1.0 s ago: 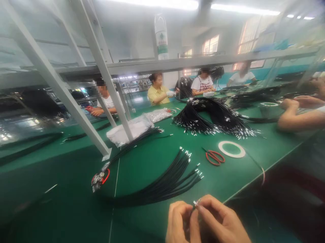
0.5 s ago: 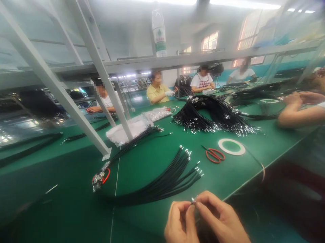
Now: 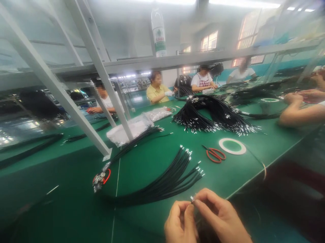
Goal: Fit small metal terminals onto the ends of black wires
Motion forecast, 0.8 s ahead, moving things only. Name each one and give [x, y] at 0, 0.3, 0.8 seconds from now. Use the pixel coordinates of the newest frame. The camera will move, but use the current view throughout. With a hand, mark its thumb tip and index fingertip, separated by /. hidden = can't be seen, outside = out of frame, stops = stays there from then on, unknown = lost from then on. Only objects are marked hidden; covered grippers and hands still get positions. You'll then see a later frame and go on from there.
left hand: [193, 202]/[195, 211] [190, 201]/[192, 214] [186, 202]/[190, 216]
right hand: [193, 198]/[195, 210] [192, 199]/[193, 209] [187, 201]/[192, 214]

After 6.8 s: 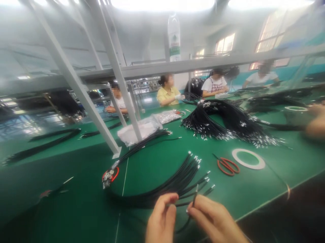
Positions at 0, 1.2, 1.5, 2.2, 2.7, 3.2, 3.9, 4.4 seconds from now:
black wire with metal tip: [190, 216] [180, 217] [185, 219] [186, 221] [192, 216] [194, 216] [199, 224] [200, 225]
small white connector piece: [187, 211] hidden hidden hidden [206, 210] [215, 212] [207, 210] [208, 210]
left hand: [175, 202]/[178, 197] [175, 192]/[191, 194] [183, 191]/[194, 199] [189, 197]/[200, 204] [208, 213]/[202, 209] [203, 208]/[204, 209] [205, 214]/[215, 222] [205, 215]/[216, 223]
right hand: [188, 207]/[190, 224] [179, 217]/[182, 237] [179, 214]/[175, 228] [182, 216]/[182, 234] [211, 214]/[206, 222] [216, 215]/[213, 222] [210, 212]/[208, 223] [209, 211]/[209, 223]

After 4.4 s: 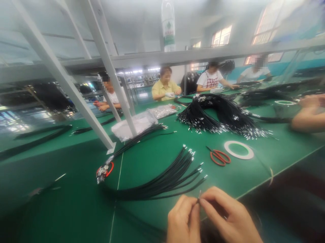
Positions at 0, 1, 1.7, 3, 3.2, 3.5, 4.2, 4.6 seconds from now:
black wire with metal tip: [191, 213] [201, 210] [188, 211] [190, 213] [187, 215] [189, 215] [192, 218] [191, 223]
small white connector piece: [199, 198] [202, 194] [195, 192] [194, 196] [194, 196] [193, 196] [190, 198] [189, 204]
left hand: [197, 203]/[207, 210] [196, 205]/[197, 195] [190, 197]/[191, 194] unknown
right hand: [200, 199]/[200, 211] [199, 193]/[202, 206] [192, 192]/[192, 205] [195, 197]/[194, 206] [195, 198]/[193, 206] [194, 197]/[193, 205] [190, 199]/[193, 210] [188, 206]/[193, 216]

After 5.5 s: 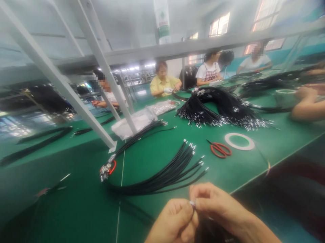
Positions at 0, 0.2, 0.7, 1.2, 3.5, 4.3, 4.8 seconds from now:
black wire with metal tip: [192, 216] [199, 214] [212, 213] [219, 216] hidden hidden hidden
black wire with metal tip: [172, 189] [172, 189] [172, 189] [172, 189] [178, 187] [185, 198] [179, 192]
small white connector piece: [192, 203] [193, 188] [214, 195] [222, 191] hidden [185, 190] [180, 199]
left hand: [192, 200]/[192, 229] [201, 198]/[198, 212] [209, 205]/[212, 203] [213, 214]/[208, 197] [190, 182]/[195, 180] [174, 175]/[181, 176] [180, 177]/[192, 175]
right hand: [192, 203]/[195, 208] [194, 188]/[198, 197] [212, 195]/[216, 207] [224, 193]/[223, 203] unknown

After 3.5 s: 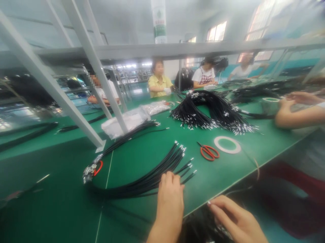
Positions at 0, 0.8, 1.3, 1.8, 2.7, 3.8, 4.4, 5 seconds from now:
black wire with metal tip: [165, 191] [170, 203] [163, 197] [162, 200] [161, 212] [172, 205] [178, 210] [186, 208]
small white connector piece: hidden [170, 195] [164, 204] [162, 210] [164, 212] [189, 198] [189, 197] [192, 195]
left hand: [177, 185]/[183, 183] [160, 179]/[168, 179] [166, 181]/[178, 179] [166, 179]/[174, 195] [170, 184]/[179, 187] [186, 196]/[184, 197] [189, 196]/[196, 206] [189, 199]/[198, 203]

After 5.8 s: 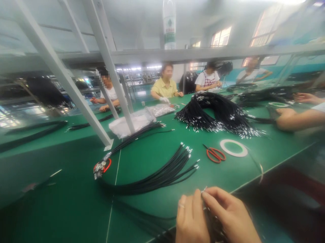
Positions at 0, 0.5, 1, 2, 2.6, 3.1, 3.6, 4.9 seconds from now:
black wire with metal tip: [204, 208] [202, 207] [189, 208] [190, 208] [187, 208] [187, 208] [190, 210] [189, 210]
small white connector piece: [203, 192] [200, 190] [196, 192] [198, 192] [195, 191] [192, 190] [190, 192] [185, 192]
left hand: [199, 203]/[200, 192] [197, 201]/[199, 191] [191, 196]/[195, 192] [195, 195]/[191, 190] [192, 193]/[193, 199] [190, 192]/[193, 202] [188, 192]/[189, 209] [190, 194]/[186, 213]
right hand: [200, 194]/[203, 202] [198, 192]/[197, 200] [194, 191]/[195, 202] [198, 193]/[195, 198] [196, 193]/[194, 201] [193, 191]/[190, 196] [190, 194]/[191, 203] [185, 192]/[188, 199]

